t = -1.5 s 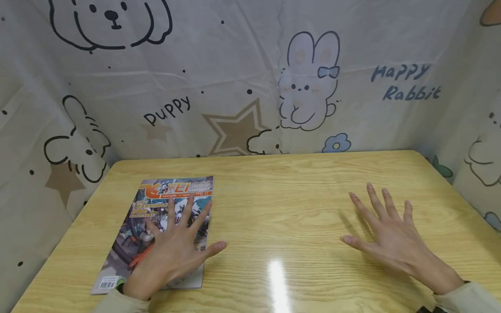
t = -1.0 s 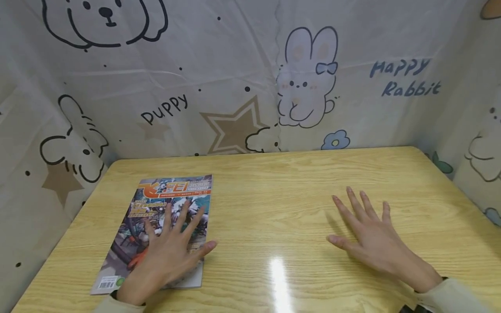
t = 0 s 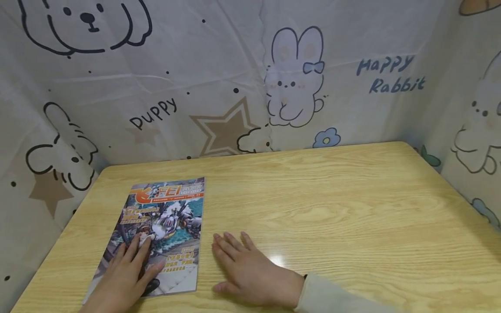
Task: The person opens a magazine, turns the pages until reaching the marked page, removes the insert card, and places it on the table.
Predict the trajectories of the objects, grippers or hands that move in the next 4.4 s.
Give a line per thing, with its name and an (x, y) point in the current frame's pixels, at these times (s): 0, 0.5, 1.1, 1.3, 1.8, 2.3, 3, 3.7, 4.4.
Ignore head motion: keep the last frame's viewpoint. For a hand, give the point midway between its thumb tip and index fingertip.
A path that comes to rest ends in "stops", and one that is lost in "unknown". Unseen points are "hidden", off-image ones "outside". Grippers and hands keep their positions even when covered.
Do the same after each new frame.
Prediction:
magazine with colorful illustrated cover: (153, 236) (153, 236) (153, 236) (153, 236) (153, 236) (153, 233) (153, 234) (181, 230) (215, 227)
left hand: (161, 246) (149, 252) (144, 256) (144, 256) (144, 258) (144, 256) (145, 258) (172, 252) (195, 263)
right hand: (213, 262) (187, 287) stops

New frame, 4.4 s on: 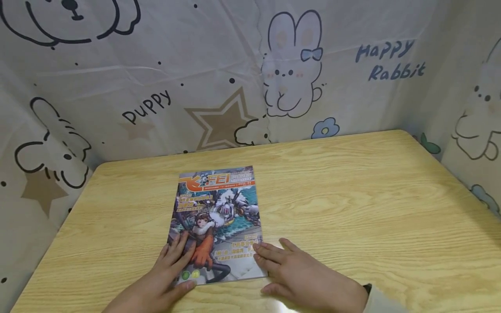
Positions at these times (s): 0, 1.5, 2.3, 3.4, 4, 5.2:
magazine with colorful illustrated cover: (215, 223) (268, 228) stops
left hand: (197, 258) (253, 267) (254, 267) unknown
right hand: (256, 269) (317, 277) (319, 276) stops

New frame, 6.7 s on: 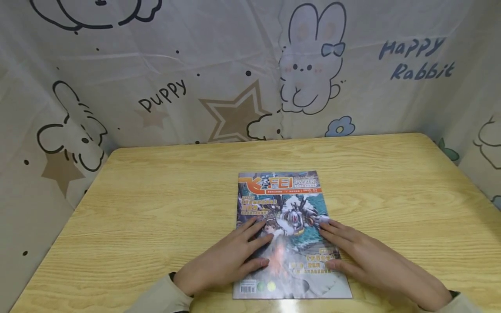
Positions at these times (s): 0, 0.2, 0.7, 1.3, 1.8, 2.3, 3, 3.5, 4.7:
left hand: (271, 244) (270, 230) (265, 195) (259, 184) (261, 184) (266, 182) (265, 181) (264, 172) (252, 191)
right hand: (318, 243) (315, 231) (307, 198) (302, 179) (302, 178) (304, 176) (303, 175) (310, 160) (302, 179)

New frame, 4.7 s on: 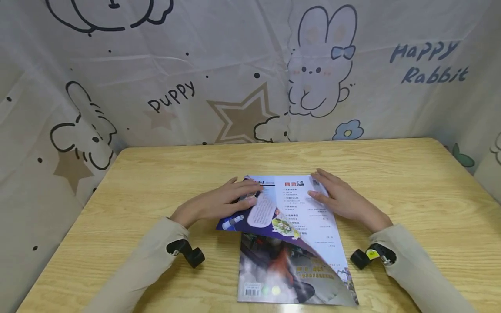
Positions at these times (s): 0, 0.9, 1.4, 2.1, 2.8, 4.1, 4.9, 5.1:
magazine with colorful illustrated cover: (287, 237) (265, 239) (264, 239) (245, 237) stops
left hand: (259, 193) (245, 201) (247, 210) (248, 206) (264, 186) stops

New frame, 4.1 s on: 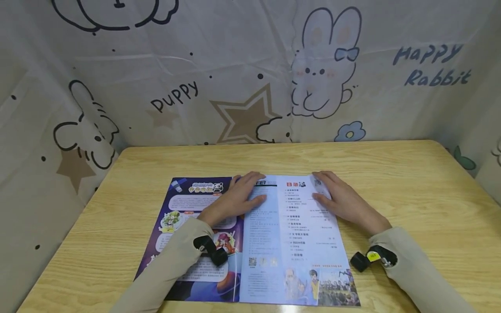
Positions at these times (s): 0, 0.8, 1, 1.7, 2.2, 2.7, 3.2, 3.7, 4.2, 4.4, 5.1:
left hand: (265, 185) (266, 190) (265, 189) (260, 180) (264, 189) (257, 199) (248, 203) (246, 201) (262, 192) stops

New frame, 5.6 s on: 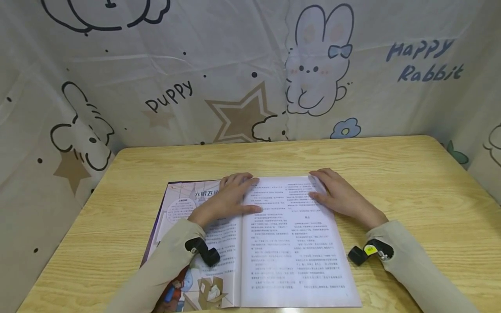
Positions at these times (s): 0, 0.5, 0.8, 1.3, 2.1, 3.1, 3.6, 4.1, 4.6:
left hand: (260, 191) (260, 193) (260, 193) (260, 192) (257, 183) (259, 193) (255, 200) (249, 204) (244, 207)
right hand: (308, 182) (307, 182) (306, 180) (308, 177) (313, 169) (306, 182) stops

